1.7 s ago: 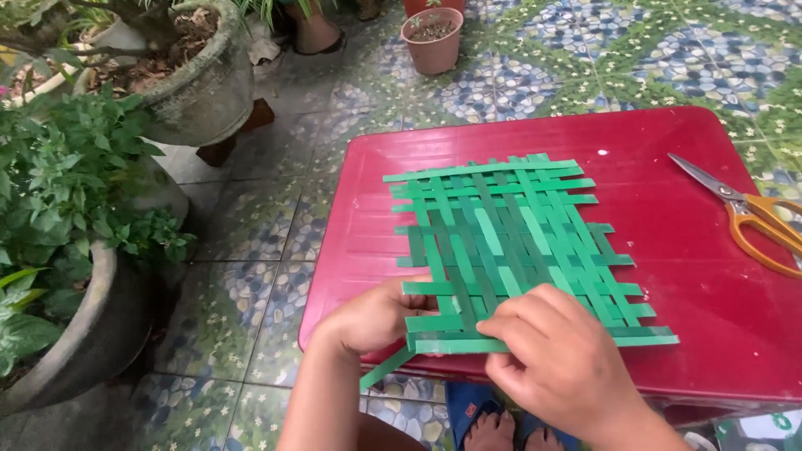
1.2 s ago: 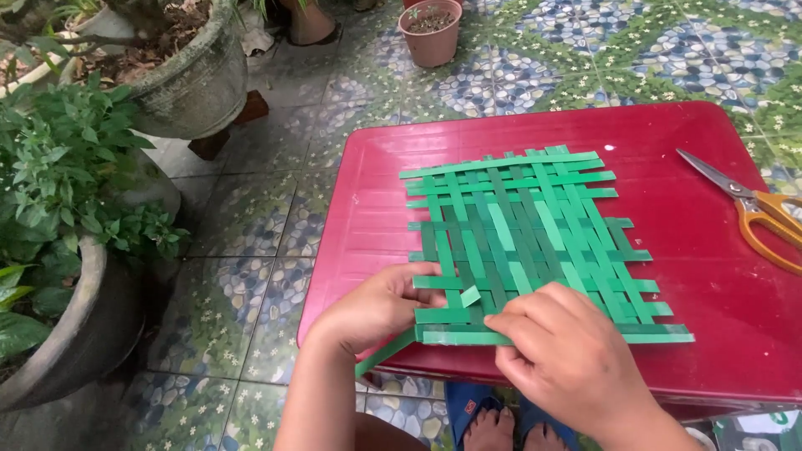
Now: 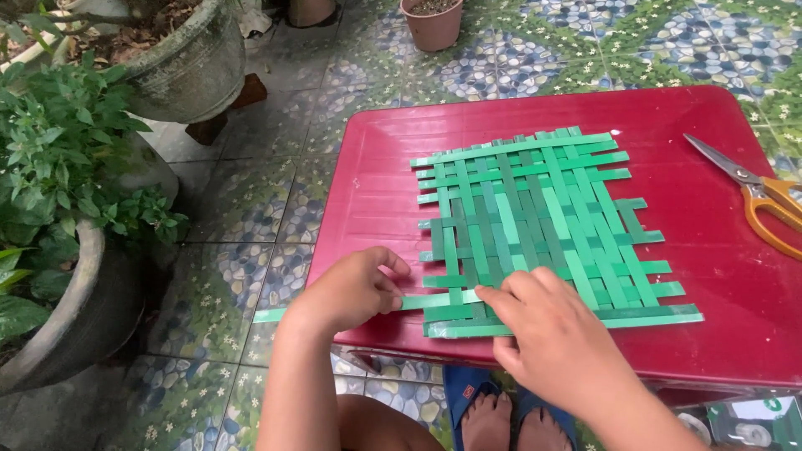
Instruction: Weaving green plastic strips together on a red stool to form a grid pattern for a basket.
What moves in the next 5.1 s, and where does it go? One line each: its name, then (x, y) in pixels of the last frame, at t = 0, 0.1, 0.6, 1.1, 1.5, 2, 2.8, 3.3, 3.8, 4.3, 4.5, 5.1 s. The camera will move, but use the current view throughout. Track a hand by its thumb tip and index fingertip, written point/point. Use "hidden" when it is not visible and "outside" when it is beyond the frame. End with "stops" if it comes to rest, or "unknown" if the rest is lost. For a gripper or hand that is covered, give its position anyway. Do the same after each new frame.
woven green strip mat: (533, 233) (535, 233) (537, 230) (540, 229) (541, 228) (538, 229) (538, 226) (540, 223) stops
short green plastic strip: (373, 307) (376, 306) (370, 301) (375, 298) (372, 296) (370, 294) (367, 289) (373, 287) (378, 285) (389, 289) (388, 290) (383, 289)
left hand: (391, 303)/(406, 281) (394, 300)/(411, 279) (445, 278)/(418, 268) (478, 283)/(416, 270) (472, 283)/(414, 271) (472, 283)/(413, 272) (475, 282)/(412, 265) (477, 273)/(422, 255) (433, 249)/(423, 223) (435, 270)/(434, 214) (453, 264)/(442, 222) (476, 279)/(483, 266)
right hand: (506, 333)/(483, 288) (506, 335)/(484, 287) (500, 337)/(492, 292) (605, 264)/(607, 238) (658, 262)/(661, 256) (613, 326)/(630, 268) (636, 337)/(643, 262) (636, 336)/(643, 262) (632, 327)/(641, 258) stops

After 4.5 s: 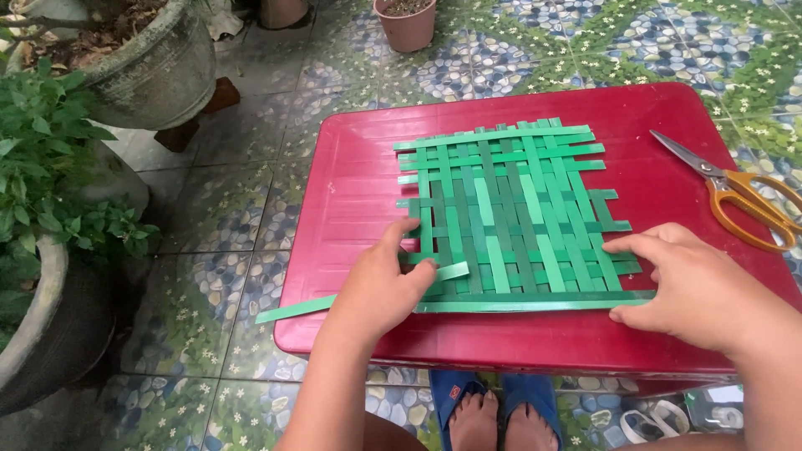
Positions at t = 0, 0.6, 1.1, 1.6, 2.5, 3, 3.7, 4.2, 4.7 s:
woven green strip mat: (509, 215) (511, 215) (510, 214) (511, 213) (517, 215) (516, 214) (525, 213) (537, 211) (541, 214)
short green plastic strip: (363, 294) (359, 294) (363, 291) (405, 281) (411, 276) (414, 277) (432, 276) (438, 277) (446, 278)
left hand: (428, 265)/(417, 223) (453, 278)/(459, 265) (464, 276)/(460, 264) (510, 275)/(504, 259) (418, 274)/(414, 256) (416, 292)/(413, 267) (421, 263)/(409, 263) (406, 323)/(408, 306) (464, 305)/(480, 272)
right hand: (611, 318)/(609, 248) (610, 317)/(610, 252) (612, 316)/(610, 251) (613, 317)/(609, 253) (510, 271)/(507, 255) (520, 281)/(515, 267) (562, 251)/(559, 245) (534, 270)/(527, 246) (529, 262)/(522, 254)

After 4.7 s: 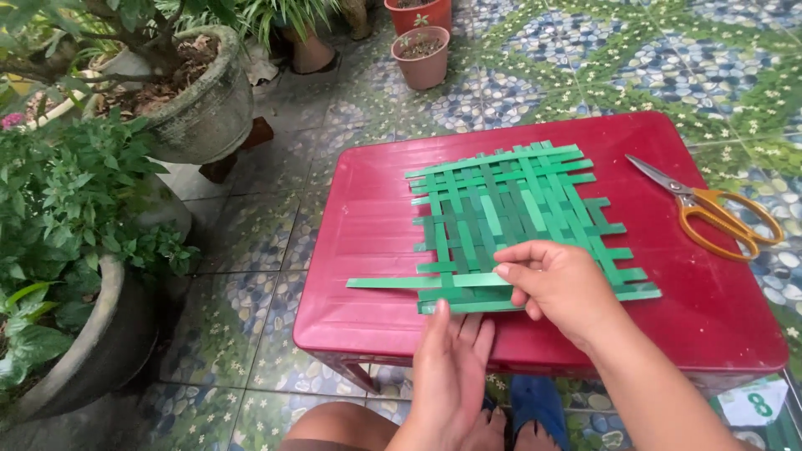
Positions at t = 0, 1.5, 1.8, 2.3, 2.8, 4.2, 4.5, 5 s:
woven green strip mat: (511, 228) (485, 226) (485, 224) (479, 224) (472, 226) (441, 224) (428, 230) (434, 226)
short green plastic strip: (431, 282) (599, 256) (581, 376) hidden hidden hidden hidden hidden
long green plastic strip: hidden hidden hidden hidden (619, 420) (783, 227) (683, 230) (648, 238)
left hand: (440, 302)/(458, 276) (407, 272)/(424, 257) (434, 269)/(438, 274) (431, 268)/(441, 266) (438, 269)/(443, 260) (454, 272)/(460, 267) (449, 276)/(460, 270) (458, 273)/(467, 273)
right hand: (499, 268)/(495, 262) (673, 192)/(657, 190) (601, 218)/(575, 236) (513, 396)/(499, 424) (624, 442)/(620, 449) outside/(758, 197) (712, 205)/(664, 215) (673, 214)/(639, 227)

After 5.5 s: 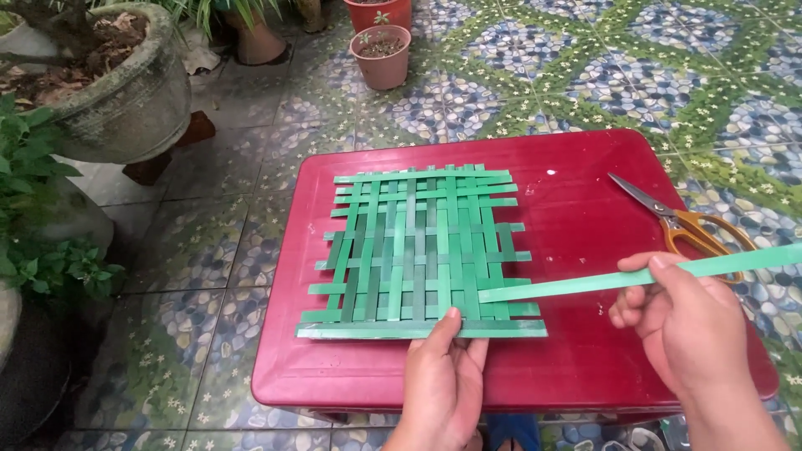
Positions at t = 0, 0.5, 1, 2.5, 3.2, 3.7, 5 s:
long green plastic strip: (645, 276) (594, 289) (582, 296) (573, 285) (576, 311) (574, 316) (577, 320)
left hand: (454, 310)/(469, 303) (442, 306)/(457, 293) (438, 309)/(452, 295) (439, 308)/(453, 296) (442, 309)/(455, 304) stops
right hand: (655, 257)/(623, 266) (618, 273)/(592, 273) (605, 284)/(582, 282) (611, 281)/(638, 320) (564, 319)/(539, 293) (559, 324)/(544, 300) (559, 328)/(543, 303)

